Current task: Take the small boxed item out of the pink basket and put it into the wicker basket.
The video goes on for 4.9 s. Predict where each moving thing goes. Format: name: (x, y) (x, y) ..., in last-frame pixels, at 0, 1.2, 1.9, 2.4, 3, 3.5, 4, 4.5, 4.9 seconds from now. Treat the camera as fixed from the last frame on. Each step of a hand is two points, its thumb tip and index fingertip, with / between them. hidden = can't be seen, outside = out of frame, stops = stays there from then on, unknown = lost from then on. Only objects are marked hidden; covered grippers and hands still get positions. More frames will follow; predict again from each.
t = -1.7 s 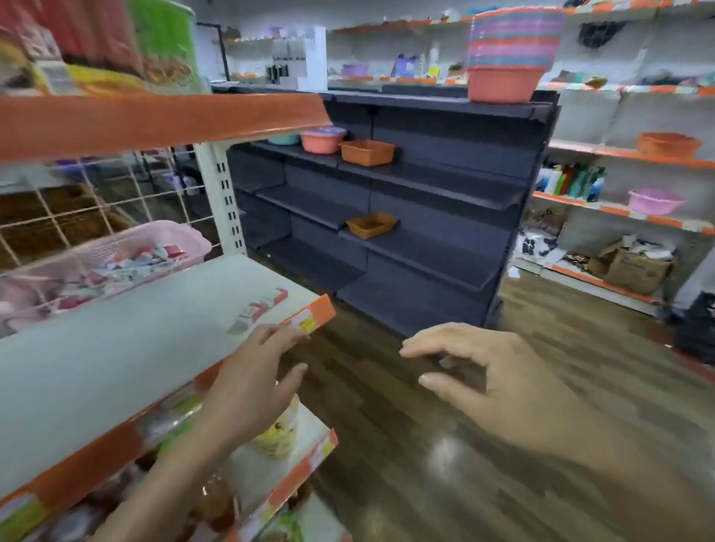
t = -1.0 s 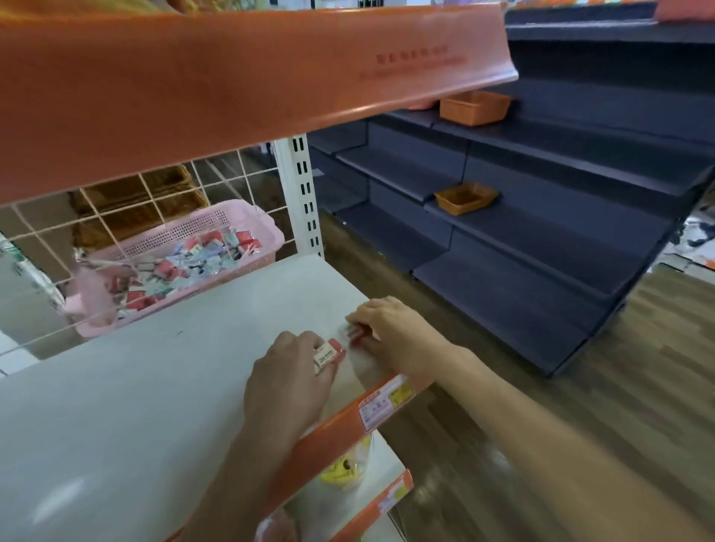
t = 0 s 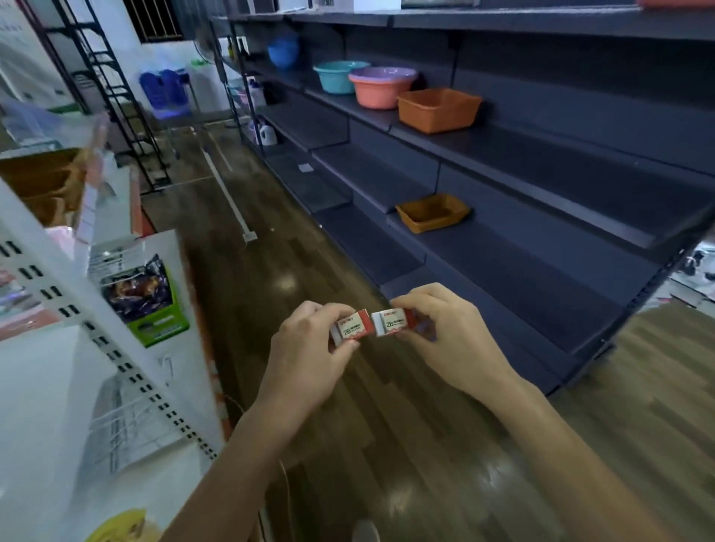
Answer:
red and white boxed eraser: (352, 326) (241, 171) (84, 186) outside outside stops
red and white boxed eraser: (393, 321) (260, 158) (100, 167) outside outside stops
left hand: (362, 336)/(355, 296) (246, 168)/(238, 158) (91, 179)/(84, 168) outside outside outside outside outside outside
right hand: (390, 331)/(384, 303) (261, 161)/(250, 153) (108, 169)/(89, 165) outside outside outside outside outside outside

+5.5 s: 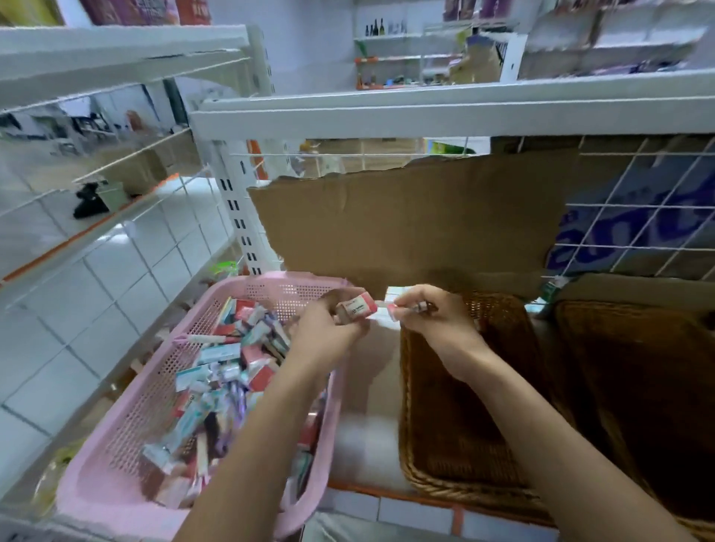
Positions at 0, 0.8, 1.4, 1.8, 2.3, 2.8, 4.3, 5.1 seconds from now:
red and white boxed eraser: (355, 307) (449, 327) (449, 338) (449, 338) (450, 337) (444, 336) stops
red and white boxed eraser: (407, 308) (485, 325) (471, 336) stops
red and white boxed eraser: hidden (309, 397) (309, 397) (309, 397) (309, 397) hidden (458, 326) (453, 353)
red and white boxed eraser: hidden hidden hidden hidden hidden hidden (509, 328) (480, 354)
left hand: (367, 320)/(374, 302) (437, 326)/(444, 318) (430, 328)/(437, 315) (428, 324)/(436, 318) (431, 326)/(435, 318) (296, 346)/(301, 329) (461, 331)/(470, 308) (456, 357)/(459, 333)
right hand: (390, 314)/(392, 306) (484, 331)/(473, 308) (474, 329)/(472, 318) (474, 326)/(475, 317) (475, 330)/(475, 316) (344, 339)/(329, 332) (503, 334)/(503, 310) (481, 349)/(476, 328)

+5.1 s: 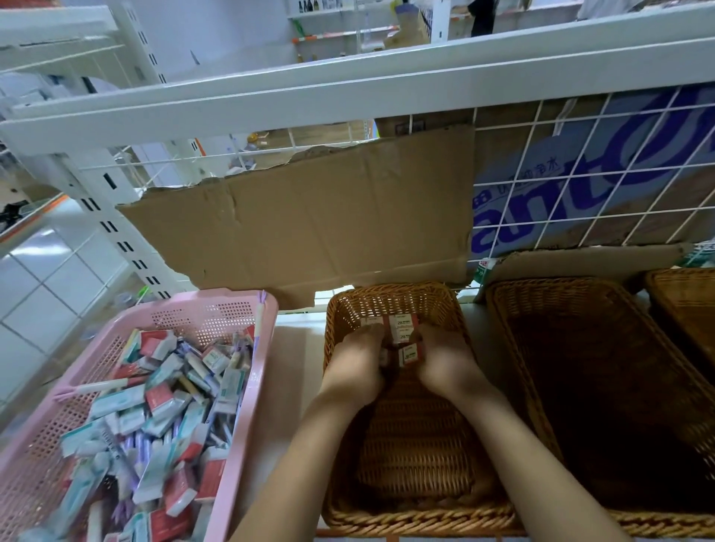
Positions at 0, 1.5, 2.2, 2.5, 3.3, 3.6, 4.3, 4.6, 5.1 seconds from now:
red and white boxed eraser: hidden hidden hidden hidden (292, 361) (351, 356) (391, 355) (391, 362) (391, 374)
red and white boxed eraser: hidden hidden hidden hidden (332, 357) (408, 356) (421, 359) (419, 376) (414, 369)
left hand: (385, 362)/(388, 334) (371, 349)/(370, 319) (235, 397)/(235, 373) (187, 481)/(173, 468) (307, 370)/(296, 351) (362, 347)/(361, 340) (395, 386)/(394, 342) (388, 401)/(407, 343) (389, 370)/(383, 363)
right hand: (410, 349)/(407, 325) (407, 344)/(415, 317) (254, 387)/(240, 374) (195, 472)/(200, 457) (327, 358)/(320, 342) (406, 355)/(395, 340) (417, 365)/(413, 336) (421, 374)/(411, 359) (422, 361)/(410, 344)

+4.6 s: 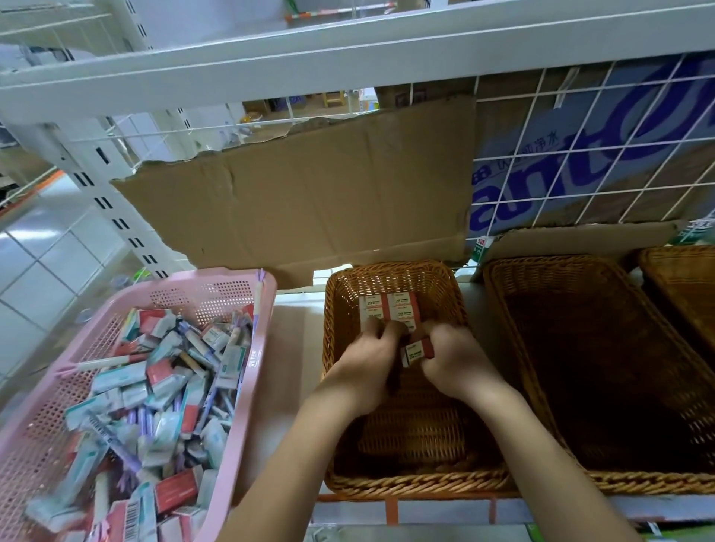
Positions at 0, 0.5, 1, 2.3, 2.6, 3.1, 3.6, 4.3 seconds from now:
red and white boxed eraser: (389, 338) (389, 350) (387, 346) (376, 345) stops
teal and white boxed eraser: hidden hidden hidden hidden hidden hidden (231, 370) (373, 389)
teal and white boxed eraser: hidden hidden hidden hidden hidden hidden (272, 367) (419, 386)
left hand: (387, 375)/(405, 319) (388, 345)/(382, 339) (369, 336)/(368, 326) (229, 401)/(226, 369) (148, 471)/(123, 460) (126, 441)/(127, 441) (249, 379)/(237, 355) (363, 380)/(374, 357)
right hand: (419, 349)/(409, 335) (420, 337)/(408, 321) (417, 331)/(419, 311) (240, 388)/(228, 365) (199, 421)/(185, 414) (197, 465)/(196, 456) (299, 363)/(296, 352) (428, 387)/(418, 366)

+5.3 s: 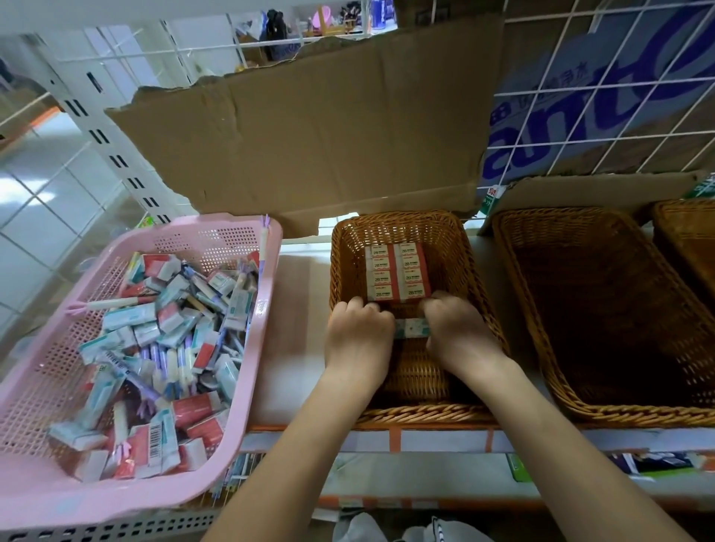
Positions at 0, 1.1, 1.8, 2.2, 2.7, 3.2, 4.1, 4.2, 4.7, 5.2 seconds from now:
teal and white boxed eraser: hidden hidden (160, 328) (327, 302) (394, 312) (391, 336) (400, 352) (400, 351) (400, 343) (399, 344)
teal and white boxed eraser: hidden hidden (209, 327) (367, 299) (442, 311) (438, 350) (425, 355) (425, 353) (421, 343) (421, 343)
left hand: (389, 316)/(384, 314) (86, 408)/(86, 405) (168, 340)/(147, 306) (323, 318)/(316, 290) (391, 320)/(390, 287) (381, 330)/(389, 307) (376, 336)/(385, 312) stops
right hand: (421, 320)/(417, 304) (215, 357)/(206, 358) (220, 305)/(206, 290) (368, 305)/(362, 277) (445, 285)/(432, 295) (431, 347)/(421, 323) (434, 348)/(422, 304) (433, 342)/(421, 301) (426, 342)/(422, 312) (421, 340)/(421, 312)

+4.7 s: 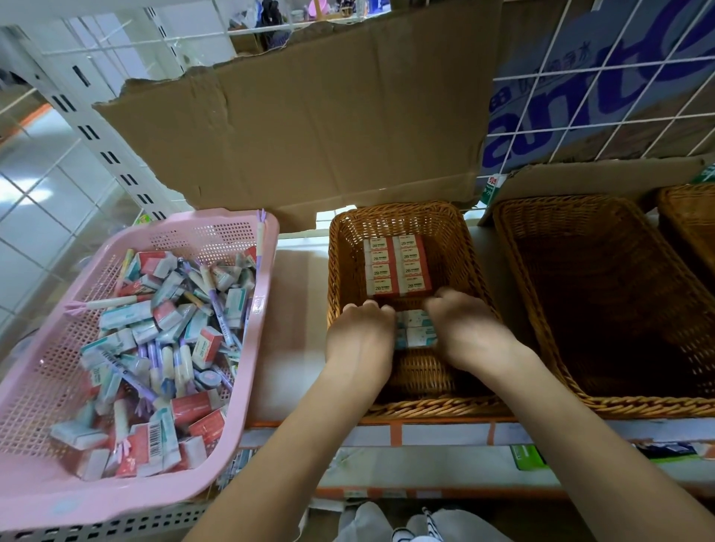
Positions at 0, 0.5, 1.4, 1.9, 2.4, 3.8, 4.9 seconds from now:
teal and white boxed eraser: hidden hidden hidden hidden hidden (382, 319) (396, 365)
teal and white boxed eraser: hidden hidden hidden hidden (120, 322) (451, 318) (433, 357)
left hand: (380, 330)/(382, 308) (379, 326)/(382, 306) (282, 320)/(282, 297) (78, 368)/(90, 339) (103, 356)/(96, 351) (392, 335)/(389, 299) (388, 356)/(409, 326)
right hand: (426, 336)/(422, 305) (421, 333)/(421, 305) (294, 311)/(286, 293) (174, 320)/(163, 309) (144, 311)/(140, 305) (436, 330)/(435, 285) (443, 352)/(422, 328)

